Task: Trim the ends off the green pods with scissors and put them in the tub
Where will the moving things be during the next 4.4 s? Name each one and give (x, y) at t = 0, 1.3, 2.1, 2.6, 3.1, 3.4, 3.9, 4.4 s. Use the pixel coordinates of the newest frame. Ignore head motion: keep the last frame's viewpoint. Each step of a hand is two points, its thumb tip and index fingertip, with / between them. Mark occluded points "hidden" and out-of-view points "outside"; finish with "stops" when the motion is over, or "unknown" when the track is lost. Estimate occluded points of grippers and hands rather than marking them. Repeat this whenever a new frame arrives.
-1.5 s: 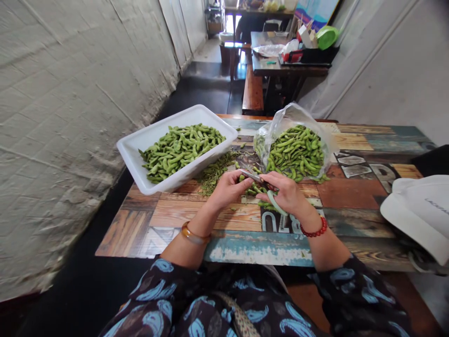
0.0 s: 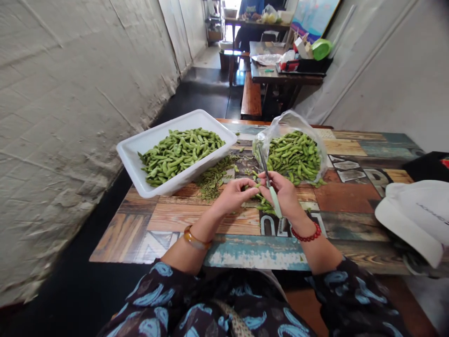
scissors with pale green handles: (269, 183) (262, 186) (259, 186) (262, 184) (275, 176) (283, 175) stops
green soybean pod: (255, 190) (243, 185) (243, 185) (247, 179) (244, 183) (240, 180) hidden hidden
left hand: (261, 190)/(258, 193) (258, 186)/(257, 187) (249, 176)/(244, 179) (248, 175)/(251, 177) (244, 182)/(251, 169) (242, 174)/(245, 172) (260, 195)/(261, 195) (261, 191)/(258, 193)
right hand: (259, 188)/(258, 178) (254, 200)/(254, 184) (251, 199)/(254, 181) (256, 193)/(257, 181) (265, 184)/(268, 173) (271, 180)/(274, 169) stops

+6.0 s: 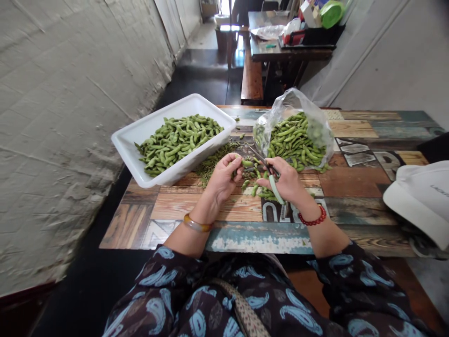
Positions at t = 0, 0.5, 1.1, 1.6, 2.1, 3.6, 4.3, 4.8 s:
green soybean pod: (246, 164) (240, 164) (237, 163) hidden hidden hidden hidden hidden
left hand: (246, 159)/(240, 162) (248, 161)/(241, 162) (238, 157)/(238, 157) (247, 186)/(243, 186) (250, 166)/(245, 168) (247, 162)/(242, 163) (253, 167)/(245, 168) (249, 164)/(243, 164)

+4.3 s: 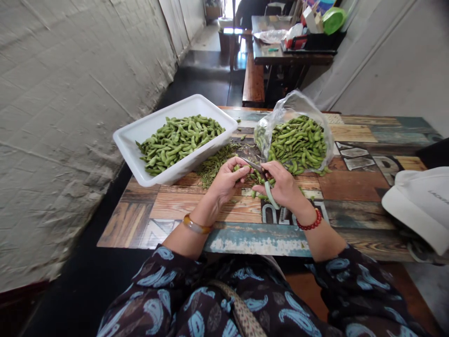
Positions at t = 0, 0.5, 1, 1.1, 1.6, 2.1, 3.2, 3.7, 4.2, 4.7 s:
scissors with pale green handles: (262, 173) (261, 171) (277, 163) (280, 162) (276, 164) (274, 168) (264, 173) (269, 169) (265, 170) (264, 170)
green soybean pod: hidden hidden hidden hidden hidden (251, 169) (240, 170) (245, 161) (245, 167) (243, 166)
left hand: (254, 168)/(246, 169) (251, 166)/(244, 165) (240, 157)/(239, 159) (250, 166)/(252, 167) (258, 180)/(262, 182) (255, 162)/(251, 167) (257, 169)/(254, 175) (244, 159)/(236, 162) (249, 162)/(242, 163) (248, 163)/(242, 163)
right hand: (253, 189)/(257, 169) (254, 185)/(256, 170) (266, 171)/(269, 160) (267, 170)/(271, 158) (265, 171)/(268, 160) (262, 175)/(265, 162) (258, 186)/(258, 173) (260, 179)/(264, 164) (258, 183)/(259, 166) (257, 185)/(259, 167)

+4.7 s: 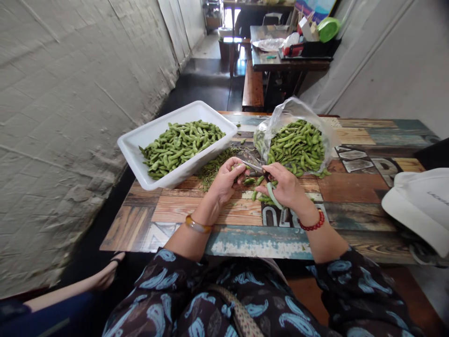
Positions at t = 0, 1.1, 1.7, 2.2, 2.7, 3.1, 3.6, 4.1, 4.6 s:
green soybean pod: hidden hidden (243, 173) (237, 168) (239, 171) (238, 170) (239, 171) (234, 166) (234, 168)
left hand: (248, 166)/(242, 166) (250, 170)/(247, 172) (252, 177)/(250, 178) (251, 170)/(250, 163) (254, 173)/(253, 170) (254, 173)/(251, 170) (254, 174)/(252, 171) (246, 165)/(238, 165) (245, 166)/(237, 165)
right hand: (257, 187)/(259, 170) (261, 177)/(263, 166) (260, 178)/(262, 167) (259, 182)/(261, 167) (257, 188)/(255, 171) (256, 190)/(256, 172) (256, 191)/(255, 174) (258, 181)/(261, 167) (254, 189)/(256, 171)

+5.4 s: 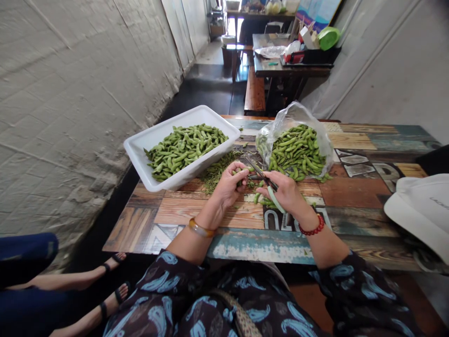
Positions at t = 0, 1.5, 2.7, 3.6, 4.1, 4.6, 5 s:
scissors with pale green handles: (265, 180) (292, 166) (288, 166) (286, 165) (285, 166) (268, 177) (265, 180)
left hand: (252, 172)/(244, 170) (246, 162)/(247, 165) (258, 175)/(256, 169) (259, 172)/(264, 171) (261, 172)/(259, 168) (256, 173)/(252, 174) (259, 178)/(257, 179)
right hand: (256, 191)/(258, 177) (279, 169)/(281, 159) (277, 171)/(277, 161) (276, 171)/(277, 161) (274, 172)/(276, 162) (260, 194)/(260, 175) (258, 197)/(258, 177)

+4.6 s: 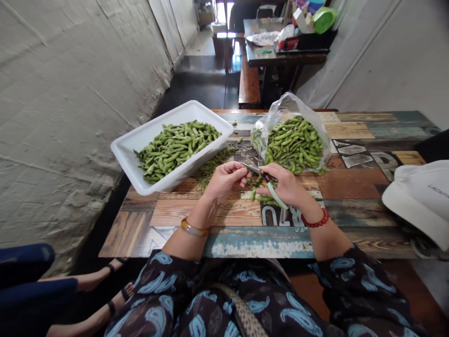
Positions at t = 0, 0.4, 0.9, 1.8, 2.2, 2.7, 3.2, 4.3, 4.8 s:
scissors with pale green handles: (263, 174) (261, 177) (269, 172) (260, 176) (274, 166) (274, 165) (274, 166) (262, 177) (273, 169)
green soybean pod: hidden hidden hidden hidden hidden hidden (251, 170) (242, 174) (248, 169)
left hand: (250, 171)/(247, 172) (254, 176)/(252, 177) (248, 171)/(244, 169) (251, 174)/(247, 172) (243, 167)/(243, 166) (254, 173)/(257, 169) (255, 166)/(251, 169) (257, 175)/(254, 180) (249, 168)/(246, 168)
right hand: (256, 191)/(255, 173) (254, 195)/(253, 175) (258, 181)/(260, 167) (253, 194)/(253, 174) (263, 174)/(266, 161) (264, 171)/(266, 159) (262, 175)/(265, 160) (258, 189)/(256, 175) (262, 176)/(264, 162)

